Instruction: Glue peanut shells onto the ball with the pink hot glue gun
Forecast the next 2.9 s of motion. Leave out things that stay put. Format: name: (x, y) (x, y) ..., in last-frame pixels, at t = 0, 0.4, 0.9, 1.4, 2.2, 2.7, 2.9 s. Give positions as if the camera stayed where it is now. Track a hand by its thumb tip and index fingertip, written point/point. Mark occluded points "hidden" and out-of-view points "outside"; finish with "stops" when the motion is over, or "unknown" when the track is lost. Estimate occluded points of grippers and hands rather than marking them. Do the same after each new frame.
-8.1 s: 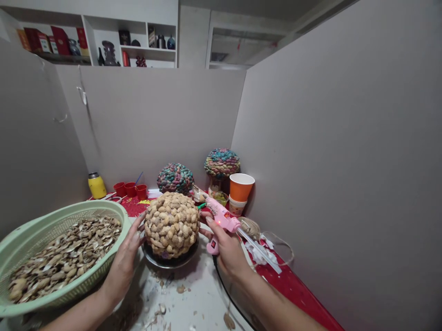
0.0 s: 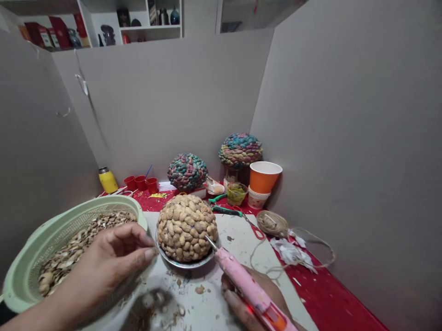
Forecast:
pink hot glue gun: (250, 288) (255, 279) (250, 278) (250, 280) (248, 280) (246, 277) (245, 277)
peanut shell piece: (155, 248) (178, 237) (184, 234) (183, 228) (182, 233) stops
left hand: (157, 253)/(148, 251) (177, 238)/(172, 238) (184, 236)/(181, 235) (178, 232)/(182, 230) (176, 235)/(180, 232) (177, 237)/(180, 232) (179, 239)/(183, 233)
right hand: (227, 287)/(229, 295) (235, 276)/(239, 288) (233, 277)/(241, 291) (232, 275)/(241, 290) (229, 275)/(236, 288) (229, 272)/(223, 274) (226, 273)/(216, 258)

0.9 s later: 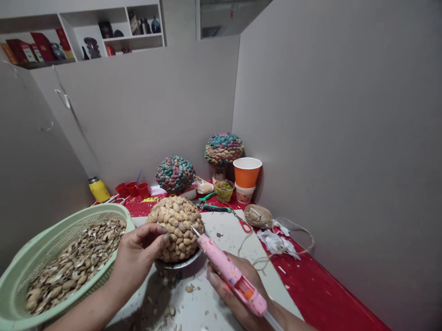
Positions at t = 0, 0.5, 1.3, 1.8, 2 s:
right hand: (213, 272)/(221, 285) (212, 270)/(220, 283) (211, 270)/(218, 282) (211, 267)/(207, 271) (208, 269)/(199, 256)

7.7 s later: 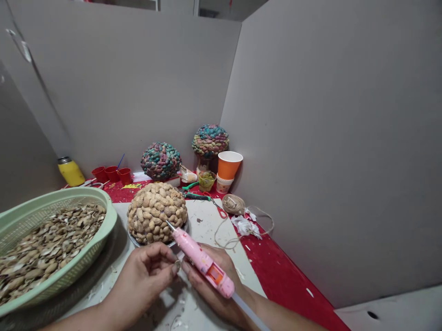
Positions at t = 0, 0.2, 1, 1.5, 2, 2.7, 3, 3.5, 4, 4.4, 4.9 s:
pink hot glue gun: (201, 260) (200, 260) (207, 250) (207, 256) (197, 259) (203, 252) (207, 250) (218, 259) (205, 254) (206, 256) (213, 259)
peanut shell piece: (178, 265) (180, 265) (182, 271) (181, 271) (178, 263) (180, 265) (181, 266) (177, 260) (181, 267) (182, 269) (170, 252)
left hand: (188, 270)/(176, 268) (184, 268)/(175, 265) (183, 269)/(179, 271) (182, 267)/(175, 267) (176, 268)/(177, 267) (186, 263)/(165, 264) (184, 263)/(166, 263) (178, 255)/(170, 254) (181, 265)/(177, 259) (183, 273)/(177, 262) (168, 253)/(163, 240)
right hand: (186, 266)/(196, 275) (186, 267)/(196, 276) (186, 266)/(184, 279) (183, 271)/(184, 276) (183, 269)/(191, 276) (181, 264)/(184, 273) (182, 266)/(185, 278) (189, 267)/(196, 277) (183, 263)/(190, 276) (184, 265)/(193, 274) (192, 267)/(200, 274)

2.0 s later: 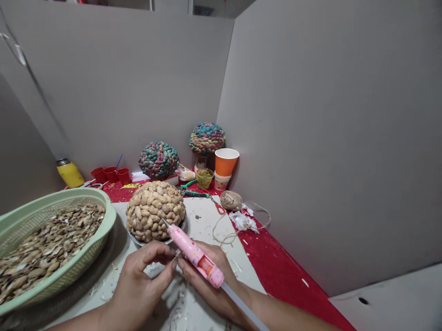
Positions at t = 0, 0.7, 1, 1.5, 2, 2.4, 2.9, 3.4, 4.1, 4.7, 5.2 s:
pink hot glue gun: (194, 254) (200, 247) (203, 245) (214, 253) (202, 248) (203, 250) (209, 252) (203, 268) (197, 269) stops
peanut shell piece: (176, 258) (178, 260) (179, 261) (175, 255) (179, 261) (179, 263) (168, 247) (159, 237) stops
left hand: (175, 263)/(175, 262) (184, 257)/(163, 259) (181, 257)/(164, 258) (175, 249)/(167, 249) (178, 259)/(175, 254) (180, 266)/(174, 257) (165, 248)/(161, 236) (156, 238)/(151, 223) (156, 233)/(150, 222) (155, 235)/(150, 219) (155, 238)/(152, 217)
right hand: (181, 264)/(189, 270) (179, 259)/(182, 267) (179, 259)/(183, 272) (186, 260)/(193, 270) (180, 257)/(187, 270) (181, 259)/(191, 268) (189, 261)/(197, 268) (187, 275)/(197, 279) (180, 277)/(197, 280) stops

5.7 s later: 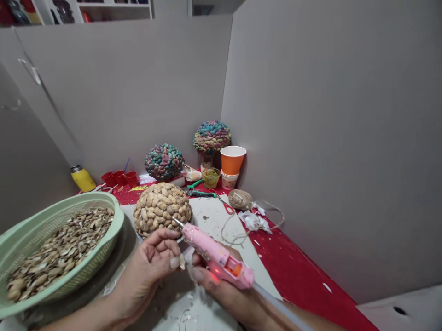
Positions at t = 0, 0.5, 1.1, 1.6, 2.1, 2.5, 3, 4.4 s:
pink hot glue gun: (215, 255) (209, 253) (205, 263) (204, 260) (208, 255) (213, 245) (211, 247) (206, 251)
peanut shell piece: (182, 262) (189, 266) (184, 265) (186, 259) (187, 259) (181, 253) (188, 257) (186, 262)
left hand: (181, 258)/(177, 239) (184, 262)/(179, 245) (183, 262)/(177, 241) (183, 255)/(174, 236) (185, 253)/(172, 238) (180, 247)/(173, 244) (187, 254)/(184, 256) (186, 263)/(182, 256)
right hand: (191, 271)/(195, 269) (187, 261)/(191, 267) (190, 268)/(195, 273) (192, 266)/(195, 269) (194, 262)/(200, 269) (195, 250)/(203, 260) (192, 254)/(200, 262) (188, 258)/(186, 256)

